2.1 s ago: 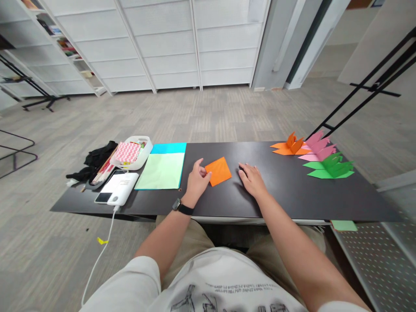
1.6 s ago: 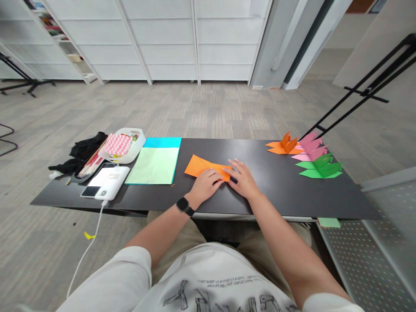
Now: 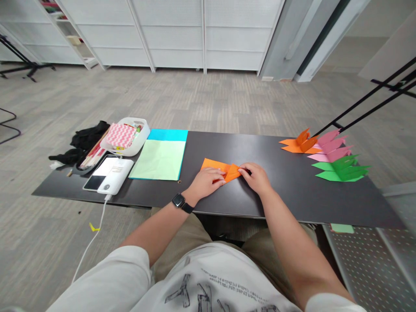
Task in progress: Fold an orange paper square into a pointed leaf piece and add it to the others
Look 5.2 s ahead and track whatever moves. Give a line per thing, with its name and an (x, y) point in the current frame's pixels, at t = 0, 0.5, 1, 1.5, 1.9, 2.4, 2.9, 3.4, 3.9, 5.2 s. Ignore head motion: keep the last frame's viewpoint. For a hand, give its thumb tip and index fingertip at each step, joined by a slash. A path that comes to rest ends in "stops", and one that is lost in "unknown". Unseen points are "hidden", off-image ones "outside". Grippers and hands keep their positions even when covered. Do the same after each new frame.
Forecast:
left hand: (224, 182)/(226, 183) (223, 184)/(226, 174) (225, 183)/(229, 178) stops
right hand: (239, 169)/(237, 172) (236, 167)/(235, 169) (236, 166)/(234, 167) (235, 165)/(234, 167) (235, 165)/(234, 165) (232, 188)/(228, 180) (235, 187)/(228, 180) (252, 174)/(247, 168) (231, 190)/(225, 184) (245, 177)/(240, 173)

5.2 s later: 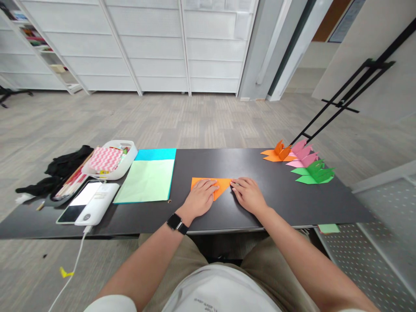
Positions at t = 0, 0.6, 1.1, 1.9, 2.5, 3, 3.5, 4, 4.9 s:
folded orange paper: (213, 185) (212, 185) (212, 185) (212, 186) (206, 182) (205, 177) (221, 158) (218, 168) (217, 169)
left hand: (212, 194)/(220, 189) (212, 194)/(219, 189) (214, 194)/(220, 190) (219, 201)/(217, 192) (216, 196)/(215, 191) (212, 188)/(216, 187) (210, 159)/(208, 153) (208, 162)/(204, 153) (218, 179)/(217, 176)
right hand: (234, 189)/(229, 185) (220, 207)/(214, 204) (234, 189)/(228, 188) (227, 189)/(220, 184) (227, 190)/(219, 186) (227, 185)/(223, 184) (228, 164)/(230, 154) (226, 166)/(223, 164) (230, 161)/(229, 158)

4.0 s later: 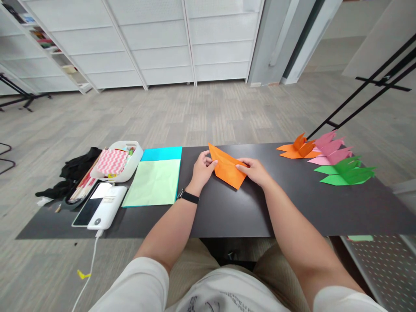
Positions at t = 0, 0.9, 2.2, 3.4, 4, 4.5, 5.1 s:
folded orange paper: (228, 168) (226, 170) (223, 176) (223, 175) (220, 171) (223, 172) (224, 173)
left hand: (217, 161)/(211, 152) (228, 181)/(227, 178) (226, 182)/(224, 173) (226, 185)/(227, 178) (225, 181)/(225, 171) stops
right hand: (236, 167)/(233, 164) (241, 160)/(240, 157) (235, 169)/(232, 168) (233, 169)/(230, 166) (229, 177)/(228, 167) (226, 181)/(235, 157) (237, 167)/(248, 154)

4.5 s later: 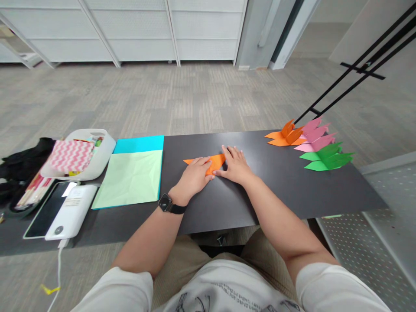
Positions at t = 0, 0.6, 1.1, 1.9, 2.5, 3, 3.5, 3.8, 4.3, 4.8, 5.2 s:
left hand: (212, 176)/(213, 165) (212, 176)/(214, 165) (212, 175)/(215, 165) (213, 176)/(214, 164) (213, 177)/(214, 164) (213, 177)/(214, 164) (214, 177)/(214, 164) (217, 176)/(213, 164) (213, 171)/(214, 163) (210, 168)/(217, 163) (211, 167)/(205, 148)
right hand: (214, 172)/(223, 147) (225, 157)/(236, 143) (234, 150)/(239, 142) (213, 175)/(219, 150) (216, 171)/(224, 148) (226, 158)/(237, 142) (234, 152)/(241, 140) (227, 156)/(227, 155) (223, 162)/(222, 158) stops

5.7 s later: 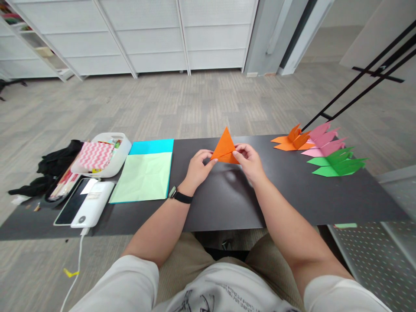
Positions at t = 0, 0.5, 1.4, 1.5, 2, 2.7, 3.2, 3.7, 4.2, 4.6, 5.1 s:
folded orange paper: (226, 149) (227, 158) (223, 155) (223, 155) (224, 155) (230, 159) (232, 168) (233, 171) (224, 165) stops
left hand: (216, 160)/(214, 161) (212, 156)/(215, 156) (209, 150)/(210, 154) (210, 149)/(211, 153) (209, 150)/(210, 153) (212, 153)/(214, 154) (218, 157)/(221, 155) (219, 158)/(221, 157) (211, 152)/(209, 155) (209, 150)/(208, 155) (214, 156)/(208, 150)
right hand: (233, 152)/(234, 151) (231, 156)/(228, 158) (230, 161)/(227, 155) (230, 161)/(227, 156) (233, 157)/(228, 156) (229, 162)/(227, 158) (228, 163)/(222, 158) (230, 161)/(224, 158) (235, 157)/(233, 142) (237, 150)/(233, 145) (230, 157)/(230, 145)

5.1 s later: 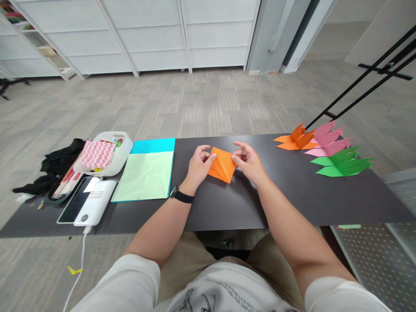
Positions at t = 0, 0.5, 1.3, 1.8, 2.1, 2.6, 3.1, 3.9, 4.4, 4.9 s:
folded orange paper: (222, 165) (223, 175) (221, 176) (221, 176) (221, 176) (222, 177) (223, 176) (224, 176) (223, 171) (222, 170)
left hand: (215, 155)/(210, 149) (219, 164)/(218, 156) (218, 167)/(220, 160) (217, 169)/(220, 160) (217, 169)/(219, 160) (217, 169)/(220, 161) (217, 169)/(221, 161) (221, 169)/(222, 162) (215, 164)/(219, 158) (211, 174)/(212, 172)
right hand: (232, 157)/(232, 144) (226, 164)/(223, 158) (221, 171)/(219, 163) (222, 170)/(220, 161) (221, 171)/(219, 161) (222, 169)/(221, 163) (233, 172)/(229, 171) (225, 168)/(222, 160) (223, 164)/(221, 156) (223, 165)/(221, 156)

